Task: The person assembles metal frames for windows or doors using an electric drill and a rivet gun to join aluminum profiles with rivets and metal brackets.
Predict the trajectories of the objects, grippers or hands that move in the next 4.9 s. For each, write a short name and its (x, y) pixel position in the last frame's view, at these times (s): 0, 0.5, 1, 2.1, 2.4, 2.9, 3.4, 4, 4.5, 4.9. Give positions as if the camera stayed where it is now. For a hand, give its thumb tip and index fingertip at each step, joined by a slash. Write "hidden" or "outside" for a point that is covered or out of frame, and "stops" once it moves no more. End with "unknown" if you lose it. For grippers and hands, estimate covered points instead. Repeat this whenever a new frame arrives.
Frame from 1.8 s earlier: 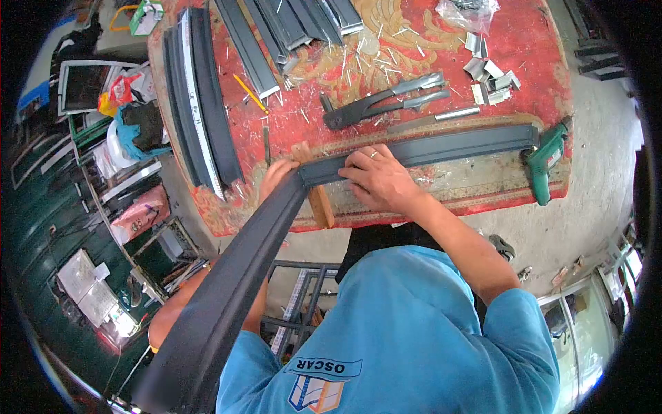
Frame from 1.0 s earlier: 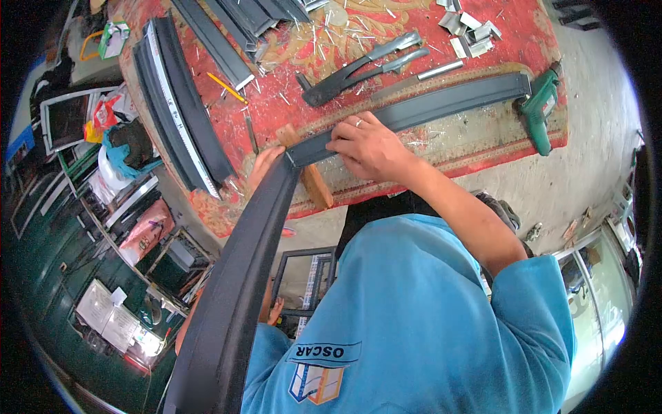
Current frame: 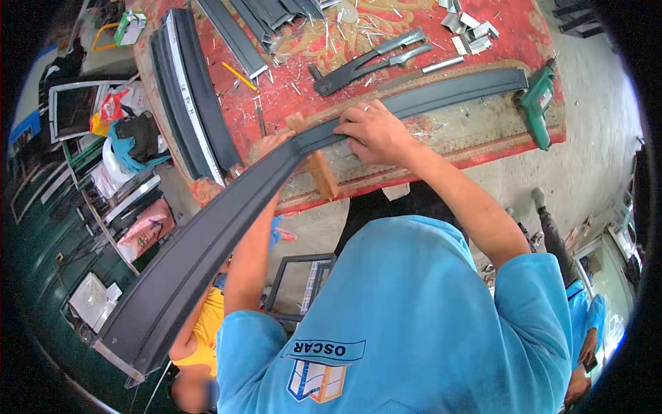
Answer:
left hand: (308, 157)/(297, 135) (311, 151)/(296, 130) (311, 150)/(297, 131) (311, 152)/(295, 130) (310, 154)/(298, 132) (305, 152)/(290, 129) (299, 168)/(276, 137) (300, 160)/(284, 133) (301, 159)/(287, 134) (304, 156)/(290, 135)
right hand: (355, 141)/(342, 131) (355, 141)/(344, 129) (355, 139)/(342, 128) (353, 138)/(340, 128) (318, 154)/(299, 132) (307, 155)/(287, 132) (306, 155)/(294, 135) (308, 153)/(293, 129) (312, 153)/(288, 130) (452, 122)/(471, 91)

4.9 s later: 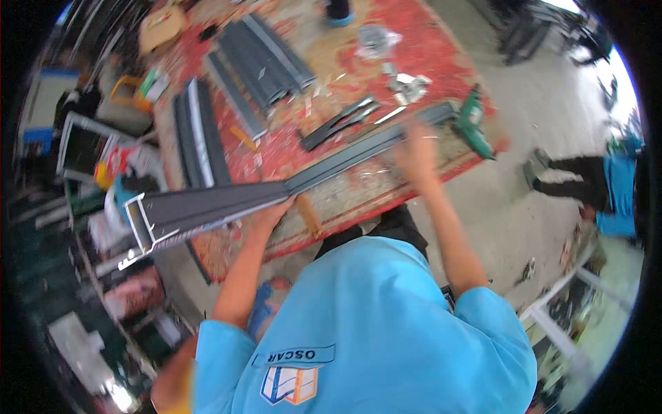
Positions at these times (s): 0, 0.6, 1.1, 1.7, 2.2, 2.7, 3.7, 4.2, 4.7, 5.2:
green electric drill: (471, 122) (469, 113) (488, 120) (382, 156) (342, 166) (344, 170) (336, 160) (336, 157) (337, 161) (335, 156)
right hand: (398, 149)/(405, 122) (458, 129)/(480, 106) (480, 129)/(493, 116) (391, 146)/(386, 142) (343, 156)/(346, 158) (345, 157)/(351, 155) (335, 150)/(338, 152) (333, 144)/(337, 147) stops

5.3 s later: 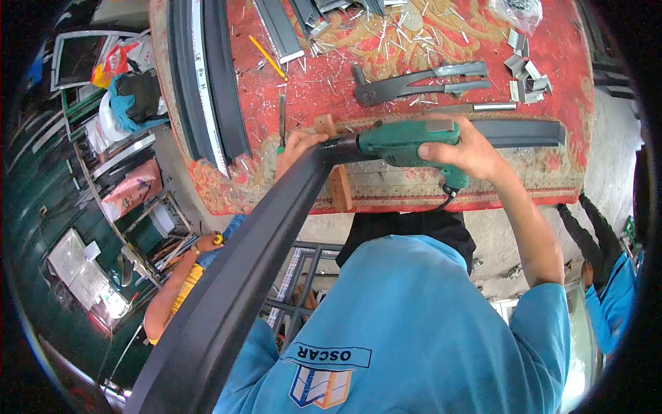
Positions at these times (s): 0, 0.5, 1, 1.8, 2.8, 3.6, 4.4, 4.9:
left hand: (326, 156)/(325, 137) (325, 160)/(324, 138) (324, 157)/(324, 137) (314, 161)/(309, 151) (320, 157)/(319, 139) (319, 158)/(319, 139) (325, 166)/(322, 148) (325, 165)/(319, 145)
right hand: (422, 150)/(416, 133) (422, 163)/(413, 131) (423, 160)/(418, 142) (420, 167)/(419, 141) (418, 159)/(417, 152) (418, 163)/(410, 145) (416, 159)/(409, 142) (411, 153)/(405, 137)

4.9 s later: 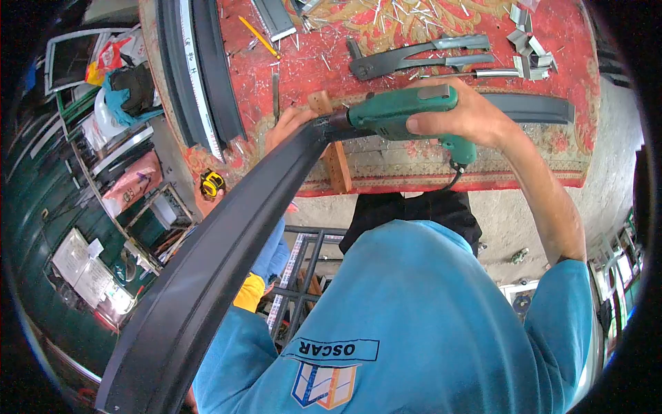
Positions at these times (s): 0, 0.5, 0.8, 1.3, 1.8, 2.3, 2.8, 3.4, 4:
green electric drill: (398, 113) (401, 116) (404, 120) (401, 136) (409, 127) (411, 128) (416, 134) (427, 139) (436, 132)
right hand: (412, 125)/(405, 109) (413, 131)/(402, 107) (406, 135)/(394, 110) (404, 138)/(400, 121) (402, 118)/(399, 109) (402, 134)/(402, 120) (400, 135)/(400, 116) (407, 132)/(406, 114) (418, 125)/(412, 107)

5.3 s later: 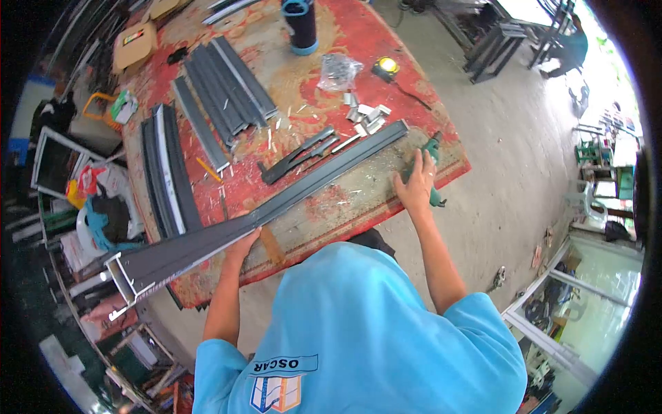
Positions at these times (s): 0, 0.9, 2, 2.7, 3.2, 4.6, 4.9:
black hand rivet gun: (296, 159) (296, 159) (288, 161) (258, 176) (361, 230) (353, 215) (354, 217)
left hand: (260, 227)/(250, 215) (253, 232)/(242, 215) (213, 228)/(205, 215) (187, 190)/(187, 189) (200, 187)/(197, 183) (187, 230)/(184, 225) (238, 265)/(236, 262)
right hand: (399, 174)/(421, 150) (343, 185)/(333, 162) (301, 161)/(291, 147) (292, 196)/(289, 176) (347, 243)/(362, 236) (362, 234)/(353, 219) (367, 231)/(355, 219)

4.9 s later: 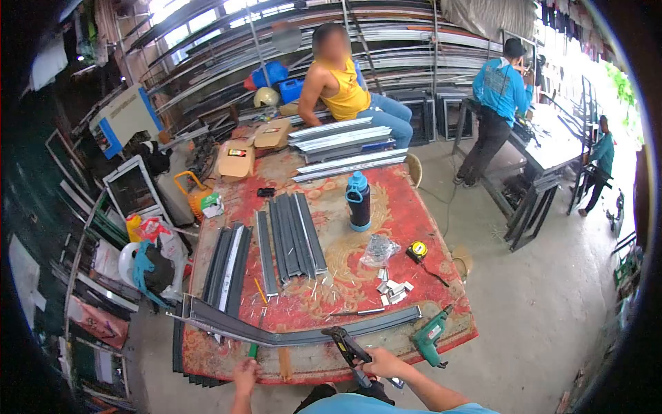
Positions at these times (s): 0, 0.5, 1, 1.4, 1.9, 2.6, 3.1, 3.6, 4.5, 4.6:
black hand rivet gun: (355, 355) (465, 366) hidden (351, 408) (276, 404) (287, 401) (303, 397) (330, 382) (377, 354) (376, 355)
left hand: (253, 361)/(253, 359) (313, 381)/(314, 378) (302, 372)/(306, 367) (288, 383)/(290, 378) (237, 382)/(238, 376) (244, 383)/(246, 373) (270, 381)/(270, 370) (297, 391)/(303, 389) (333, 374)/(334, 380) (331, 377)/(330, 381)
right hand: (360, 366)/(355, 357) (441, 378)/(449, 360) unknown

